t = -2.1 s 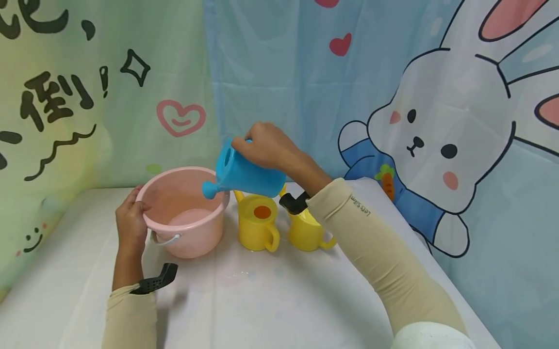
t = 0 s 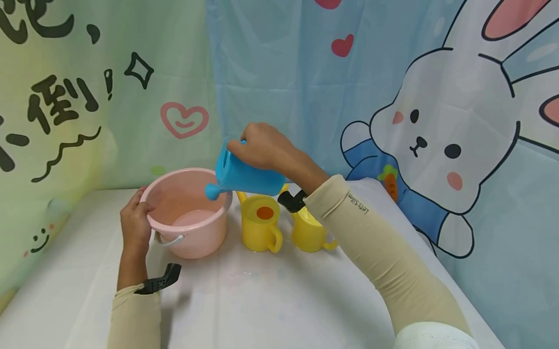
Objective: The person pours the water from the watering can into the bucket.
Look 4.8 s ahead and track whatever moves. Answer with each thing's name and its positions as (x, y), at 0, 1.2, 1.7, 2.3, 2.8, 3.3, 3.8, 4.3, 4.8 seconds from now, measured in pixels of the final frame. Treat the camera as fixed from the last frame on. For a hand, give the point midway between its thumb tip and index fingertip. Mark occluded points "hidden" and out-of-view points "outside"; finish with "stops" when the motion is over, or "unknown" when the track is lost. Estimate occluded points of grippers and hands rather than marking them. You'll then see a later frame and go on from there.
blue watering can: (249, 173) (248, 173) (258, 175) (285, 173) (313, 167) (339, 170) (356, 183) (357, 201) (356, 208)
right hand: (251, 150) (272, 150) (290, 155) (323, 160) (350, 162) (373, 166) (387, 181) (384, 197) (381, 206)

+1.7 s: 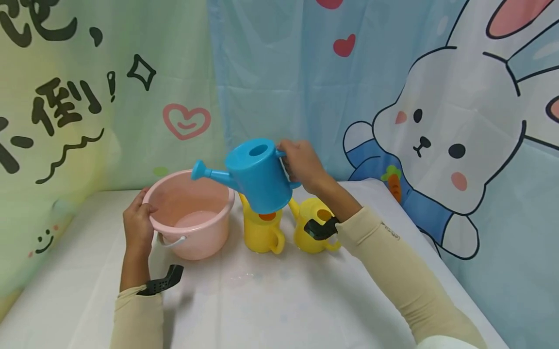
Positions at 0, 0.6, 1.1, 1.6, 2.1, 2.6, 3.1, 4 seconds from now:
blue watering can: (259, 175) (287, 173) (315, 167) (341, 171) (359, 183) (360, 202) (359, 209) (363, 215)
right hand: (292, 156) (325, 161) (352, 162) (376, 167) (391, 182) (387, 197) (385, 206) (390, 219)

